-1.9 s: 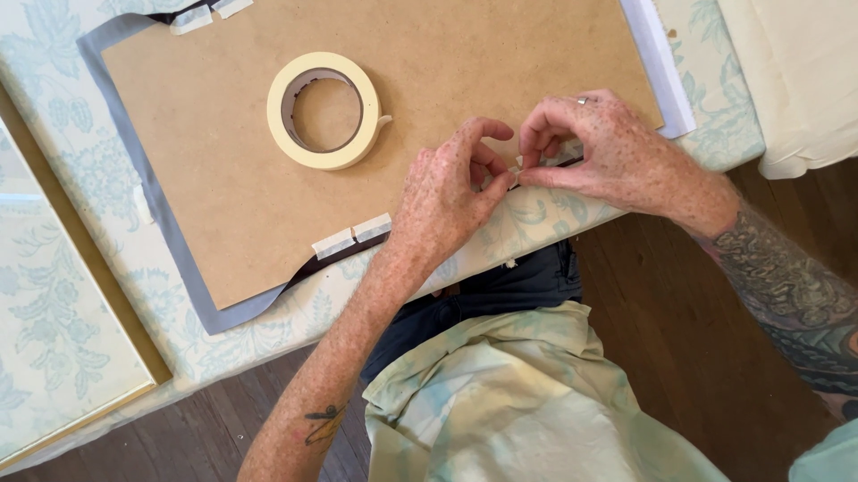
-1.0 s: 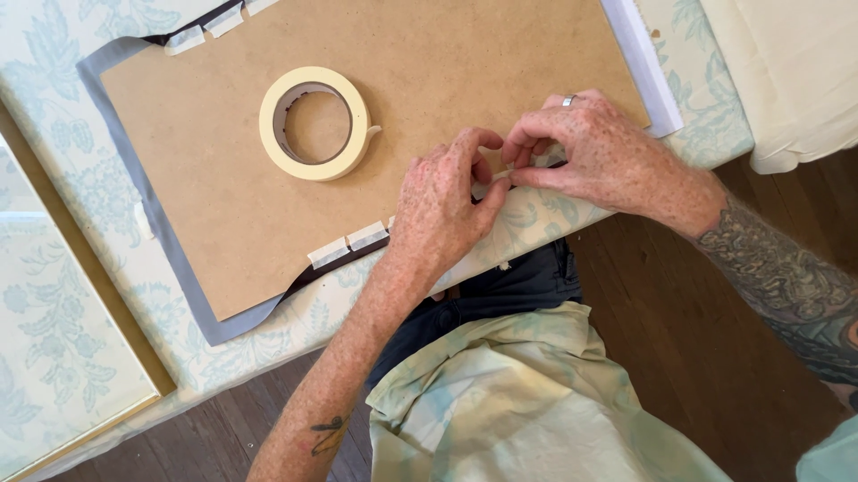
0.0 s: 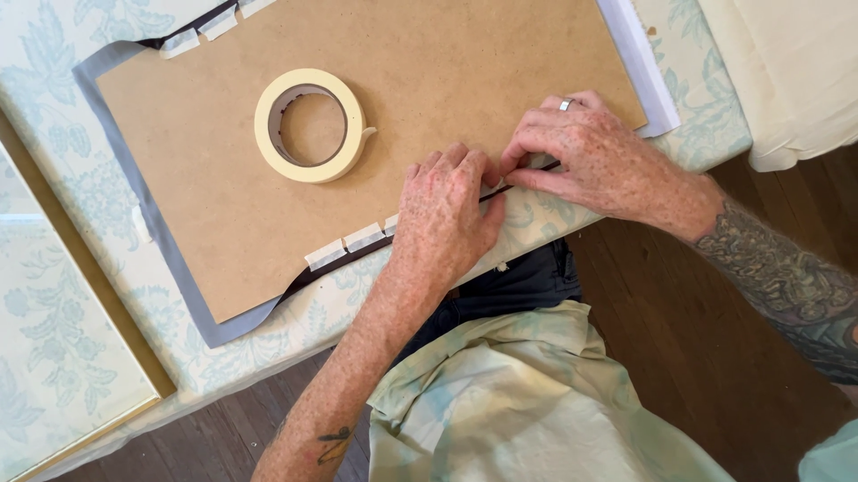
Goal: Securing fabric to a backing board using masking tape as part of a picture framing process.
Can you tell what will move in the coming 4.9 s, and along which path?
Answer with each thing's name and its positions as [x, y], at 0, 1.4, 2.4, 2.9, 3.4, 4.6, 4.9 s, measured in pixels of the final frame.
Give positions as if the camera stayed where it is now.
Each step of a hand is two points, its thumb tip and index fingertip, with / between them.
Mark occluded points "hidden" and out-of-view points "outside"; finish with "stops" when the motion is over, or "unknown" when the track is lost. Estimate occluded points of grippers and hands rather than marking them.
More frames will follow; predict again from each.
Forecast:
left hand: [497, 202]/[487, 186] [490, 188]/[479, 188] [486, 194]/[473, 198] [476, 190]/[467, 190] [495, 183]/[460, 190] [494, 269]/[468, 200] [341, 231]/[318, 188]
right hand: [509, 184]/[513, 171] [506, 188]/[518, 174] [507, 190]/[518, 153] [511, 174]/[527, 155] [513, 176]/[528, 155] [522, 222]/[483, 177] [472, 177]/[456, 129]

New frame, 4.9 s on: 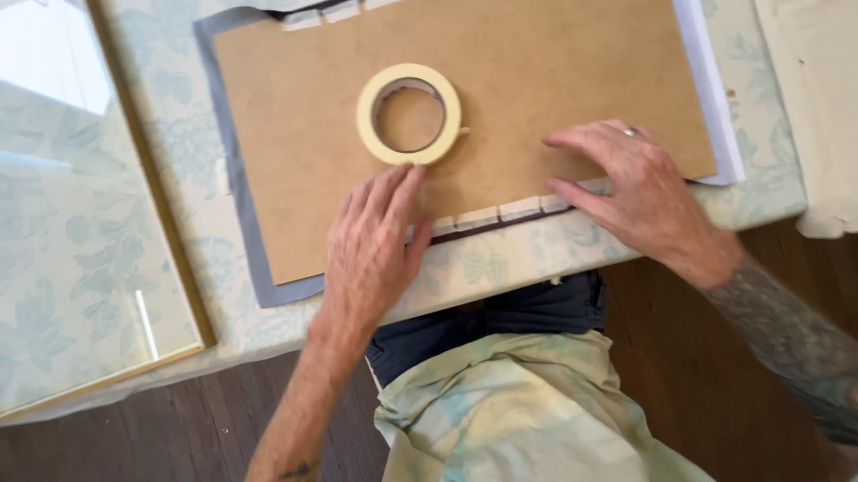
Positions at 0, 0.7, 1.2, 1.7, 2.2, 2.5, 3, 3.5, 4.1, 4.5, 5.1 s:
cream masking tape roll: [409, 115] [402, 124] [412, 131] [415, 132] [424, 95] stops
short piece of masking tape: hidden [467, 153] [485, 142] [477, 147] [668, 72] [711, 45] [737, 132] [754, 172] [731, 194] [723, 175] [724, 164]
left hand: [425, 213]/[419, 167] [436, 168]/[454, 128] [468, 151]/[469, 151] [461, 138]/[466, 142] [464, 124]/[488, 68] [250, 170]/[210, 143] [568, 186]/[567, 144] [695, 176]/[698, 163] [713, 165]/[702, 167] [713, 168]/[705, 167] [703, 193]/[705, 160]
right hand: [555, 186]/[552, 139] [486, 159]/[489, 133] [475, 148]/[482, 134] [478, 145]/[475, 144] [633, 138]/[668, 32] [670, 91]/[717, 10] [743, 168]/[730, 120] [767, 184]/[773, 171] [753, 203]/[751, 192] [728, 184]/[729, 174] [724, 174]/[727, 160]

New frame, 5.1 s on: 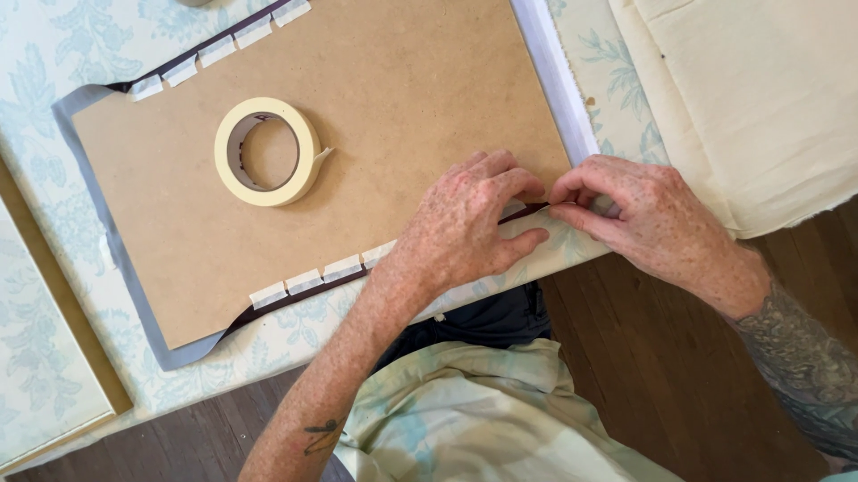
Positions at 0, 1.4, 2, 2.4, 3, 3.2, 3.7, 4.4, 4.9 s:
short piece of masking tape: [552, 206] [551, 201] [551, 199] [549, 195] [541, 196] [539, 193] [539, 194] [542, 196] [543, 205]
left hand: [539, 236]/[535, 202] [531, 205]/[528, 204] [536, 203]/[524, 205] [531, 197]/[519, 199] [523, 195]/[515, 200] [518, 194]/[517, 203] [531, 201]/[522, 208] [527, 195]/[521, 196] outside
right hand: [553, 217]/[555, 201] [552, 210]/[547, 172] [554, 210]/[562, 194] [550, 212]/[573, 193] [547, 207]/[570, 183] [541, 205]/[566, 180] [543, 205]/[564, 177] [553, 208]/[566, 183] [558, 215]/[568, 199]

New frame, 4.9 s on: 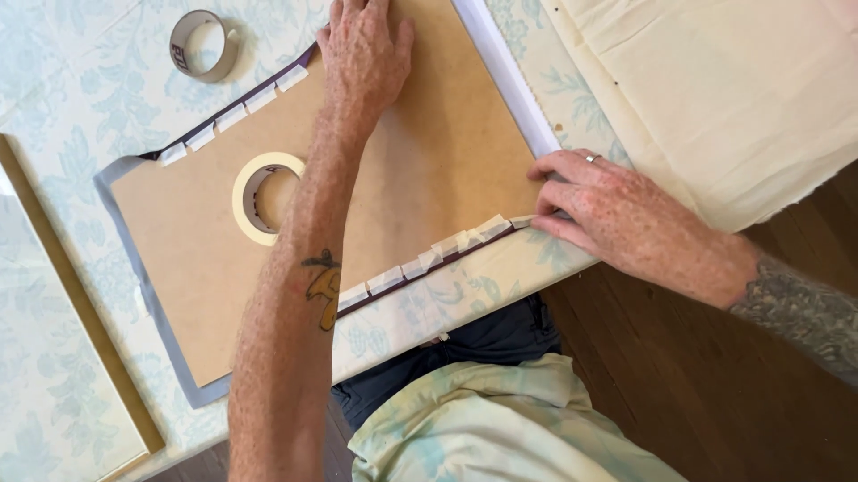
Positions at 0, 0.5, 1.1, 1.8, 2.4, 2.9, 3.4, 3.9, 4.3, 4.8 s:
right hand: [539, 229]/[547, 213] [539, 235]/[555, 222] [538, 240]/[552, 221] [532, 237]/[536, 217] [522, 233]/[537, 214] [525, 223]/[536, 212] [523, 214]/[546, 211] [517, 219]/[542, 203] stops

